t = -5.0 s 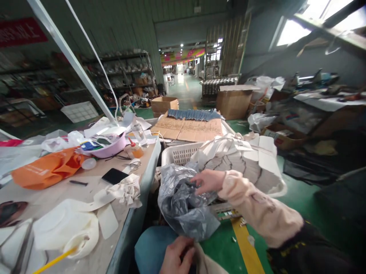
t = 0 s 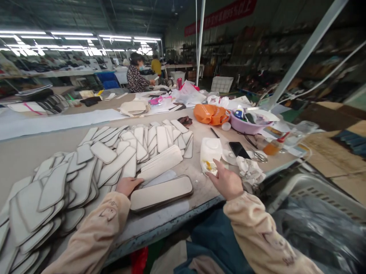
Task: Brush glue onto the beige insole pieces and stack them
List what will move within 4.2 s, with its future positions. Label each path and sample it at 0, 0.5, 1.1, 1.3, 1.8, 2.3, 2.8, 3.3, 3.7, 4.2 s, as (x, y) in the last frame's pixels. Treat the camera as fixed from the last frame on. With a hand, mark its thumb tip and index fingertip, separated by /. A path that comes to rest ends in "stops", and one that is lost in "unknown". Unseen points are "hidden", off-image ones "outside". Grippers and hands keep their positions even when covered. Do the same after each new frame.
yellow glue brush: (209, 165) (218, 160) (224, 167) (216, 166) (228, 174) (165, 189) (152, 193) (188, 181) (185, 187) (166, 195)
left hand: (143, 179)/(139, 186) (137, 182)/(136, 185) (137, 182)/(136, 183) (136, 182)/(136, 183) (135, 179)/(136, 179) (135, 215)/(130, 191) stops
right hand: (209, 172)/(214, 161) (211, 158)/(217, 169) (215, 169)/(214, 167) (213, 169)/(212, 166) (223, 170)/(222, 170) (163, 186)/(162, 187) (146, 189)/(150, 192) (183, 177)/(185, 182) (176, 185)/(178, 186) (160, 192)/(162, 195)

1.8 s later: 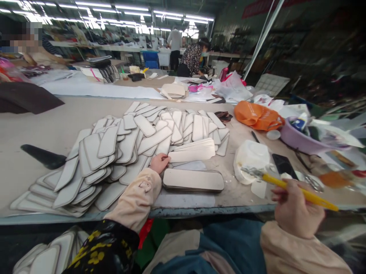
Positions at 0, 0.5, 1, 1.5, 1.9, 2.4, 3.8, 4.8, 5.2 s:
yellow glue brush: (287, 187) (202, 176) (188, 176) (225, 177) (225, 182) (201, 182) (216, 181) (251, 175) (256, 175)
left hand: (170, 157)/(169, 157) (169, 188)/(167, 166) (170, 188)/(168, 167) (170, 188)/(168, 166) (170, 188)/(168, 167) (170, 189)/(168, 166) (169, 189)/(167, 169) (172, 157)/(166, 157) (174, 153)/(170, 155)
right hand: (290, 182)/(284, 181) (207, 173)/(203, 174) (188, 170)/(188, 174) (224, 172)/(223, 176) (221, 177)/(219, 179) (199, 177)/(198, 181) (211, 176)/(211, 177) (265, 176)/(257, 178) (275, 177)/(265, 176)

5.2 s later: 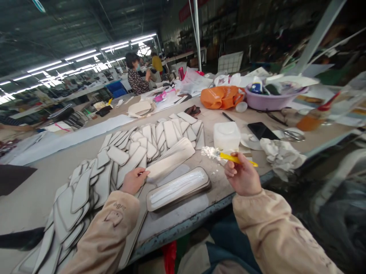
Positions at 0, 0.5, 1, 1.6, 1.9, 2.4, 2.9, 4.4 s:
yellow glue brush: (229, 158) (224, 159) (205, 170) (205, 173) (205, 172) (207, 171) stops
single cream strip: (170, 163) (178, 175) (173, 187) (175, 189) (175, 188) stops
left hand: (149, 171)/(147, 175) (141, 187)/(140, 186) (149, 199)/(144, 192) (146, 198)/(145, 195) (150, 201)/(148, 194) (153, 201)/(150, 194) (153, 200)/(149, 193) (152, 205)/(149, 196)
right hand: (239, 154)/(233, 155) (216, 168)/(221, 161) (198, 175)/(202, 173) (199, 177)/(202, 174) (199, 178)/(203, 174) (201, 177)/(203, 173) stops

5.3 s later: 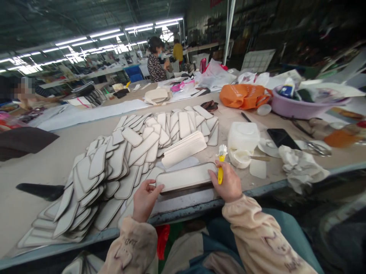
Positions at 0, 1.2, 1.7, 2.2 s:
yellow glue brush: (221, 164) (220, 187) (217, 195) (210, 196)
single cream strip: (186, 177) (198, 193) (185, 193) (171, 187)
beige dark-edged insole piece: (186, 178) (197, 194) (184, 194) (171, 188)
left hand: (163, 184)/(155, 182) (173, 163)/(166, 153) (171, 171)/(173, 168) (152, 167)/(157, 167)
right hand: (211, 171)/(216, 166) (207, 194)/(217, 190) (204, 202)/(213, 198) (196, 202)/(207, 198)

